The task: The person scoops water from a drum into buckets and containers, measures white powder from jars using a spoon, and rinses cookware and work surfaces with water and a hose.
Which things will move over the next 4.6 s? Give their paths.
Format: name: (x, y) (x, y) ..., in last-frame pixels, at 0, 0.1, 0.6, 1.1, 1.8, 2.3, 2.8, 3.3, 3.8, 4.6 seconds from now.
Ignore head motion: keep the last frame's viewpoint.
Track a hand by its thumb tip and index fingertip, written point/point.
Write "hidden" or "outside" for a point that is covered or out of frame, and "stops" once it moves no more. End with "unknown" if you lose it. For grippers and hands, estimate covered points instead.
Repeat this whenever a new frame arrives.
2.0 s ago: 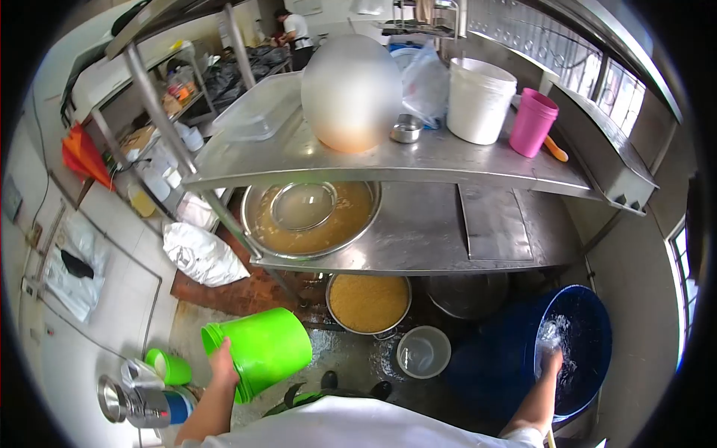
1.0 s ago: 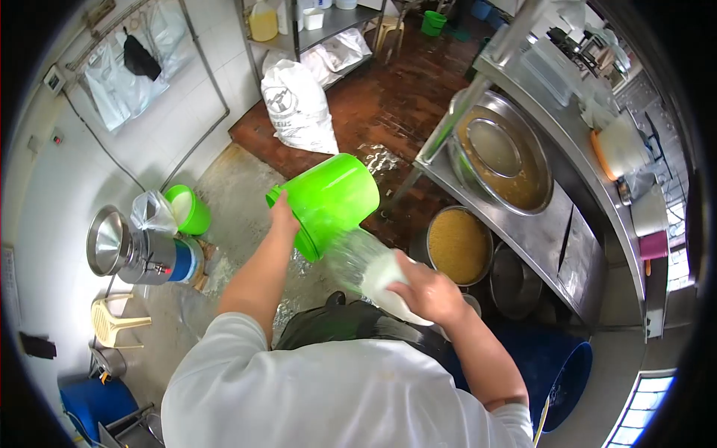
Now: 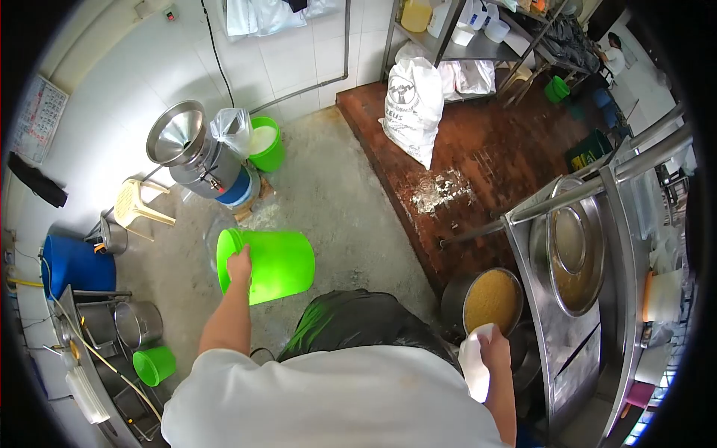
green plastic bucket: (267, 265) (271, 265) (313, 233) (352, 238) (378, 206) stops
white plastic jug scoop: (476, 362) (475, 360) (514, 260) (439, 382) (424, 389) (504, 420) outside stops
left hand: (249, 246)/(244, 254) (250, 245)/(246, 254) (285, 215)/(285, 213) (350, 234)/(347, 228) (399, 235)/(395, 234) (450, 291)/(443, 286) (508, 346)/(506, 341) (488, 379)/(489, 375) (417, 423)/(419, 420) (190, 417)/(196, 418)
right hand: (481, 333)/(495, 322) (474, 333)/(485, 326) (488, 223)/(487, 221) (455, 369)/(474, 361) (459, 394)/(470, 395) outside unknown

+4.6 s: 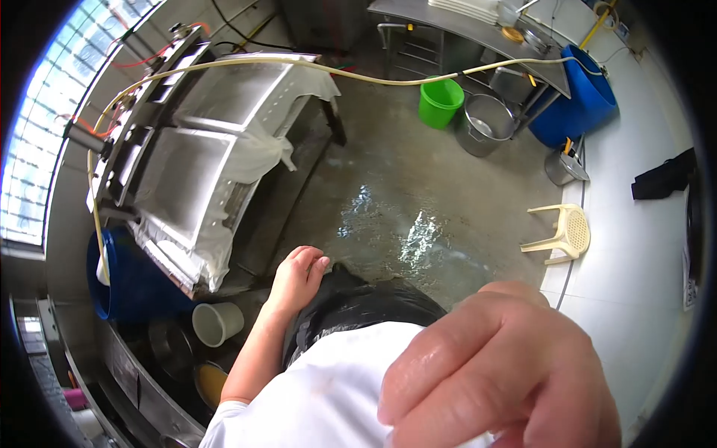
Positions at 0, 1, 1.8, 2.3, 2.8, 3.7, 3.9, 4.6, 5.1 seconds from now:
green plastic bucket: (440, 102) (440, 102) (437, 103) (384, 137) (352, 243) (296, 422) (287, 427) (238, 430) (221, 428)
white plastic jug scoop: (103, 269) (103, 269) (103, 269) (103, 269) (103, 269) (103, 269) (103, 269) (107, 293) (120, 277)
left hand: (325, 260)/(320, 257) (311, 100)/(301, 106) (305, 108)/(299, 113) (340, 109)/(324, 122) (372, 274)/(374, 287) (311, 433)/(323, 430) (298, 438)/(310, 435) outside (217, 441)/(226, 441)
right hand: outside (458, 139)/(462, 143) (439, 110)/(440, 114) (409, 116)/(406, 120) (361, 192)/(355, 196) (197, 319)/(195, 315) (188, 329)/(186, 324) (103, 298)/(97, 295) (120, 283)/(110, 276)

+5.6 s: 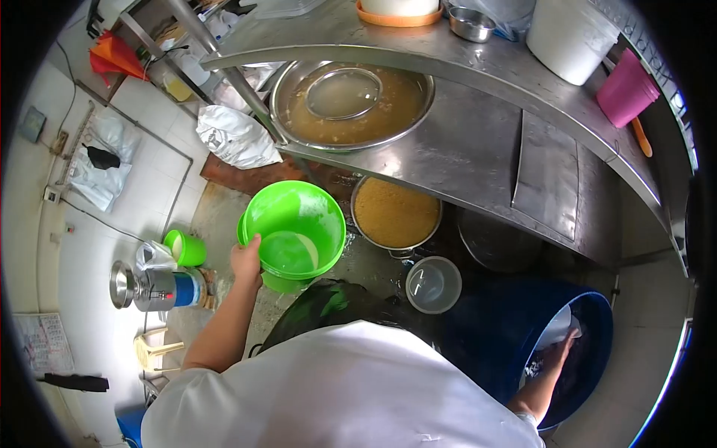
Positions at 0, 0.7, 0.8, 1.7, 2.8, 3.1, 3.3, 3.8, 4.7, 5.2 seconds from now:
green plastic bucket: (292, 231) (276, 257) (273, 254) (251, 254) (199, 275) (206, 290) (212, 290) (235, 252) (176, 259) (155, 262)
white plastic jug scoop: (557, 329) hidden hidden (514, 306) (247, 260) (313, 266) (334, 270) (340, 243) (565, 383) (556, 373)
left hand: (257, 235)/(252, 241) (240, 254)/(234, 260) (240, 261)/(233, 265) (235, 249)/(238, 250) (191, 280)/(197, 281) (197, 279)/(199, 282) (208, 275)/(209, 279) (242, 232)/(241, 235) (208, 252)/(201, 250) (178, 245)/(167, 243)
right hand: (578, 332)/(567, 330) (559, 313)/(561, 316) (558, 307)/(559, 308) (509, 322)/(542, 310) (210, 263)/(205, 237) (261, 258)/(263, 232) (275, 252)/(286, 231) (278, 217)/(294, 201) (582, 394)/(599, 402) (547, 360)/(557, 354)

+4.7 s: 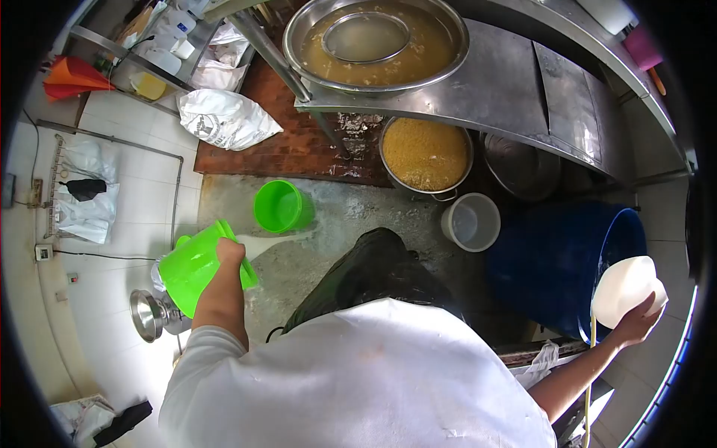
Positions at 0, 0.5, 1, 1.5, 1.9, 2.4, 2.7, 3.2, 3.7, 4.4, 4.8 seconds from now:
green plastic bucket: (205, 267) (183, 279) (246, 254) (299, 195) (298, 177) (285, 168) (253, 185) (215, 223) (174, 208) (269, 175) (307, 173)
white plastic jug scoop: (627, 291) (604, 289) (604, 268) (627, 273) (365, 230) (246, 184) (309, 185) (443, 266) (399, 215) (409, 234) (569, 229)
left hand: (241, 245)/(231, 247) (205, 249)/(190, 252) (224, 265)/(226, 267) (270, 219)/(264, 219) (276, 194)/(269, 195) (266, 178)/(268, 177) (233, 191)/(237, 193) (244, 212)/(229, 211) (210, 202)/(199, 199) (243, 188)/(249, 190) (276, 176)/(279, 175)
right hand: (654, 292)/(664, 299) (600, 276)/(605, 270) (612, 263)/(606, 272) (648, 287)/(660, 281) (365, 218)/(353, 182) (234, 181)/(228, 158) (313, 180)/(310, 149) (436, 242)/(447, 217) (368, 194)/(377, 180) (422, 235)/(437, 235) (580, 284)/(580, 291)

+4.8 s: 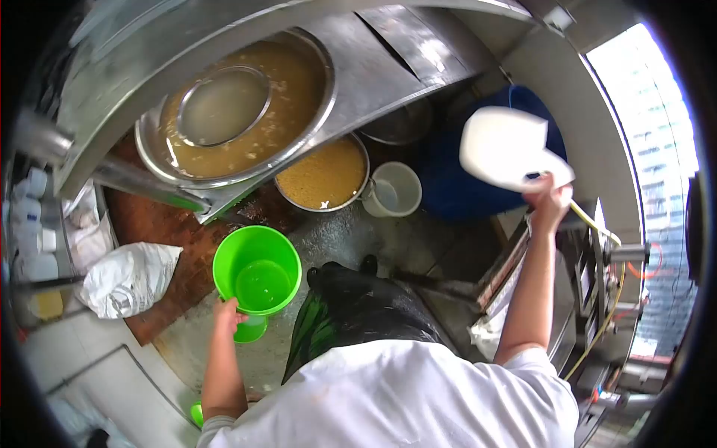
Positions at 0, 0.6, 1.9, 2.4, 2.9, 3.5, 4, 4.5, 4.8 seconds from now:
green plastic bucket: (251, 328) (251, 328) (251, 312) (285, 320) (357, 330) (394, 348) (441, 345) (443, 373) hidden
green plastic bucket: (258, 271) (391, 288) (432, 370) (432, 370) (432, 370) (432, 370) (432, 370) (432, 370) hidden
white plastic jug scoop: (511, 150) hidden hidden hidden hidden hidden hidden (540, 154) (540, 154)
left hand: (237, 298)/(236, 294) (345, 301)/(338, 287) (257, 321)/(258, 319) (261, 333)/(257, 332) (299, 354)/(289, 347) (335, 388)/(327, 383) (354, 395)/(345, 390) (337, 359)/(334, 354) (330, 288)/(319, 282)
right hand: (546, 179)/(547, 182) (416, 317)/(415, 308) (378, 350)/(381, 348) (301, 354)/(298, 334) (381, 315)/(380, 311) (406, 336)/(406, 332) (417, 343)/(413, 344) (410, 348)/(410, 344) (407, 283)/(409, 277)

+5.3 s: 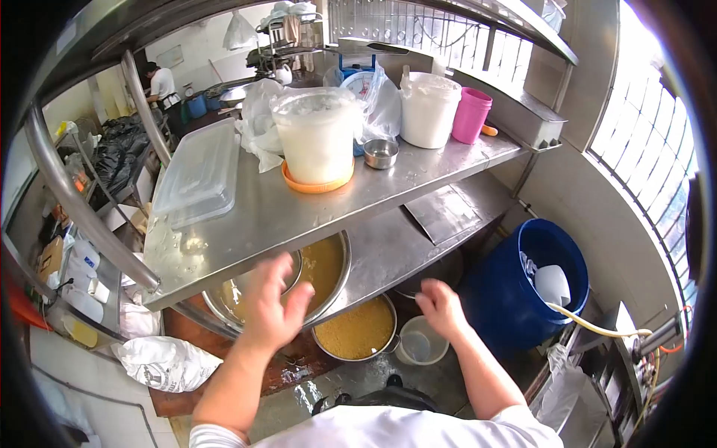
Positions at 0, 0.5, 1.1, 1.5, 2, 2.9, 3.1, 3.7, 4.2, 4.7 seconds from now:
small steel bowl: (380, 152) (378, 151) (408, 92) (362, 40) (360, 45) (375, 44) stops
translucent jar of white powder: (316, 137) (316, 137) (316, 137) (316, 137) (316, 137) (316, 137) (316, 137) (314, 137) (327, 129) (346, 141)
metal spoon: (406, 76) (406, 76) hidden hidden hidden (423, 71) (434, 69) (458, 70) (367, 114) (378, 126)
left hand: (309, 285)/(288, 258) (286, 169)/(261, 160) (306, 177)/(279, 159) (310, 179)/(282, 158) (313, 180)/(283, 159) unknown
right hand: (419, 300)/(425, 286) (381, 162)/(391, 131) (399, 113)/(415, 73) (369, 38)/(377, 27) (374, 58)/(370, 53) (421, 61)/(420, 59) (454, 46)/(452, 46) (491, 68)/(487, 61) (422, 104)/(405, 96) (405, 138)/(398, 127)

